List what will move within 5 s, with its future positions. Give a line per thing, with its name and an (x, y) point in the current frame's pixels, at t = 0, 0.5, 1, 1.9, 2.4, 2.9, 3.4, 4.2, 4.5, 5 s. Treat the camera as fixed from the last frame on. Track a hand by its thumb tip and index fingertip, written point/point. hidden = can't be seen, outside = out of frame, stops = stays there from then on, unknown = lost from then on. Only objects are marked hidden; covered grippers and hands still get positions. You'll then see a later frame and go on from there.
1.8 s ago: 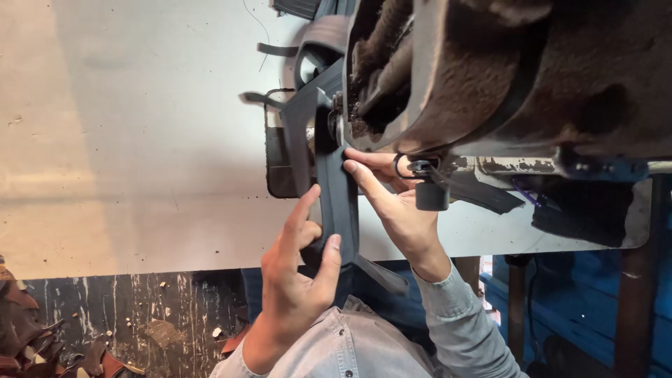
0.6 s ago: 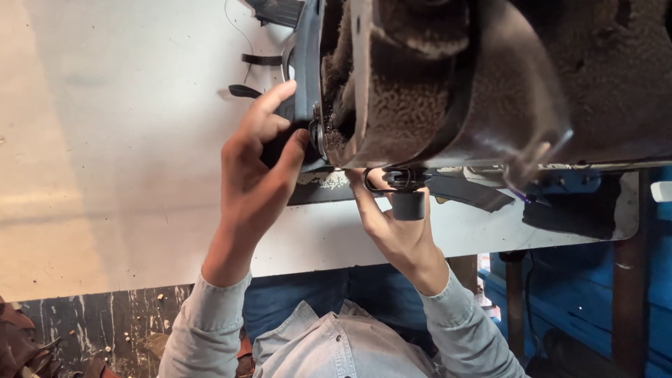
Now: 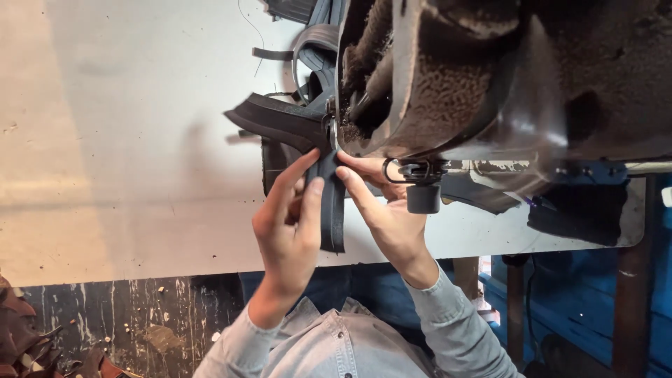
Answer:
dark grey V-shaped leather strap: (313, 136) (320, 135) (316, 76) (299, 55) (339, 220) (336, 215) (338, 207) (341, 169) (329, 151) (331, 160)
left hand: (319, 184)/(312, 155) (324, 225)/(304, 175) (317, 152)/(307, 102) (312, 119)/(326, 91) (310, 149)/(318, 114) (325, 176)/(314, 132) (325, 188)/(312, 142) (323, 175)/(315, 141) (313, 149)/(318, 121) (318, 217)/(311, 181)
right hand: (344, 177)/(343, 155) (350, 172)/(346, 152) (353, 169)/(354, 177) (413, 166)/(406, 169) (344, 245)/(354, 230) (345, 245)/(352, 227) (354, 237)/(355, 218) (372, 173)/(367, 162) (368, 174)/(364, 165) (341, 206)/(357, 163)

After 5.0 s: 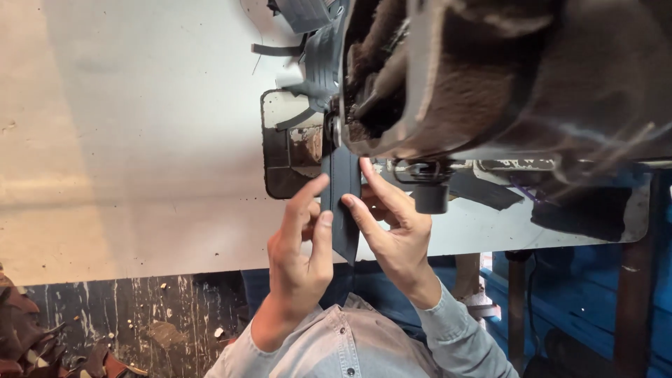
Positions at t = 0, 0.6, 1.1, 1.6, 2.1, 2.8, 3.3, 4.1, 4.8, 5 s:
dark grey V-shaped leather strap: (340, 158) (325, 104) (319, 82) (319, 82) (319, 82) hidden hidden hidden hidden hidden
dark grey V-shaped leather strap: (481, 191) (481, 191) (414, 215) (333, 215) (334, 220) (333, 172) (340, 161) (328, 99) (327, 41) (256, 54)
left hand: (326, 215)/(319, 178) (322, 171)/(320, 139) (315, 162)/(314, 146) (323, 193)/(321, 162) (326, 184)/(313, 142) (324, 181)/(310, 145) (327, 154)/(316, 112) (324, 166)/(316, 137) (334, 84)/(340, 76) (305, 130)/(310, 111)
right hand: (349, 204)/(365, 161) (416, 185)/(432, 162) (409, 213)/(415, 205) (339, 265)/(346, 255) (356, 246)/(356, 236) (376, 177)/(372, 163) (349, 190)/(358, 156) (357, 170)/(359, 158) (370, 183)/(371, 186) (380, 182)/(371, 180)

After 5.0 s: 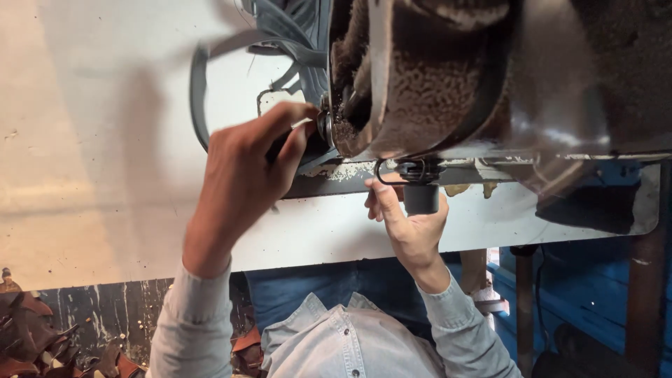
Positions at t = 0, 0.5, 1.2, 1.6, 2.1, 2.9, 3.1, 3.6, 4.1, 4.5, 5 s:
dark grey V-shaped leather strap: (247, 58) (329, 204) (327, 204) (321, 165) (310, 118) (320, 145) (322, 141) (322, 117) (296, 100) (307, 80) (349, 190)
left hand: (302, 133)/(306, 114) (323, 169)/(317, 127) (326, 241)/(302, 193) (312, 190)/(303, 141) (314, 131)/(312, 83) (326, 217)/(307, 175) (330, 233)/(306, 181) (317, 180)/(306, 131) (325, 144)/(307, 119) (315, 131)/(323, 99) (310, 105)/(315, 70)
right hand: (379, 184)/(371, 182) (351, 175)/(348, 152) (349, 173)/(347, 156) (351, 172)/(346, 166) (360, 175)/(360, 159) (352, 172)/(349, 153) (353, 173)/(349, 156) (351, 169)/(346, 159) (378, 166)/(372, 162) (416, 149)/(413, 148) (353, 227)/(373, 179)

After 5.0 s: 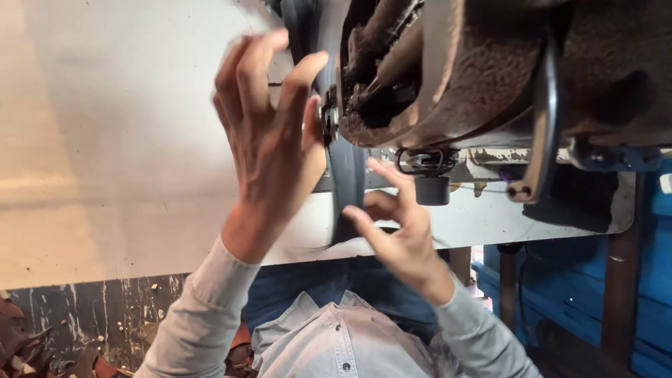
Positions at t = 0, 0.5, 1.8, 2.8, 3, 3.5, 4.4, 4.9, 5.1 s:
dark grey V-shaped leather strap: (346, 178) (336, 207) (341, 161) (332, 155) (330, 143) (301, 56) (303, 55) (297, 58) (297, 58)
left hand: (310, 88)/(318, 49) (322, 185)/(309, 142) (324, 171)/(315, 135) (320, 206)/(315, 170) (318, 193)/(315, 157) (314, 131)/(311, 106) (298, 50)/(306, 38) (288, 238)/(278, 220) (290, 239)/(277, 220)
right hand: (350, 216)/(370, 167) (338, 246)/(348, 230) (374, 172)/(374, 157) (342, 201)/(359, 154) (341, 199)/(359, 152) (348, 156)/(341, 161) (383, 227)/(383, 220) (381, 223)/(381, 217) (374, 142)/(389, 116)

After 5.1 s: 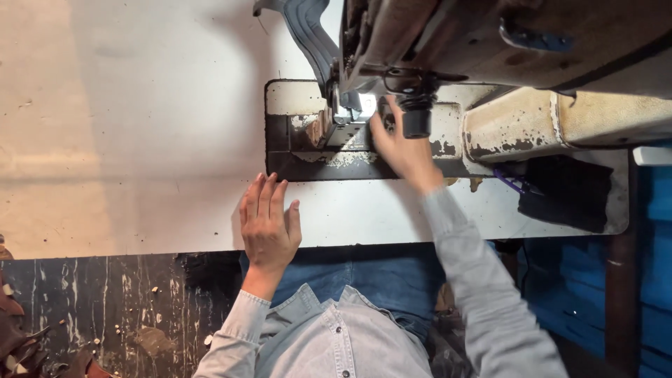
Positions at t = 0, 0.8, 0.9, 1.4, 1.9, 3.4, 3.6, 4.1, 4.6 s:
left hand: (294, 201)/(283, 182) (294, 200)/(284, 181) (293, 200)/(283, 181) (288, 199)/(278, 180) (287, 199)/(277, 180) (285, 198)/(274, 179) (285, 197)/(275, 177) (285, 197)/(275, 178) (300, 177)/(301, 158)
right hand: (375, 119)/(389, 99) (385, 90)/(398, 79) (385, 90)/(403, 70) (335, 43)/(336, 25) (342, 21)/(335, 19) (318, 52)/(324, 33) (327, 52)/(329, 39) (419, 65)/(377, 49) (425, 143)/(426, 156)

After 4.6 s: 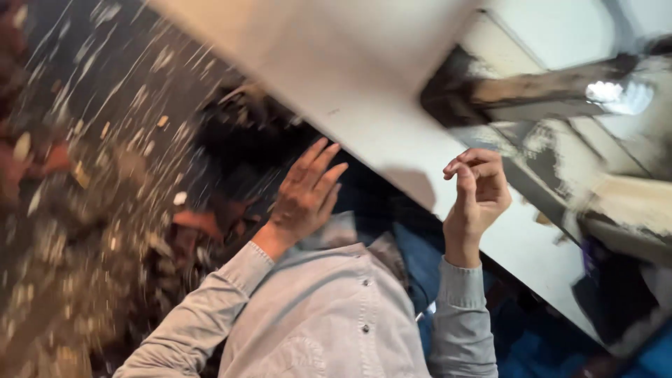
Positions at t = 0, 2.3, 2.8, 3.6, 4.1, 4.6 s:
stack of dark leather straps: hidden (270, 98) (288, 99) (262, 158) (282, 159) (418, 168)
left hand: (330, 179)/(335, 159) (275, 101)/(285, 53) (298, 101)/(303, 86) (241, 179)/(242, 152) (225, 238)/(235, 205) (400, 185)/(387, 177)

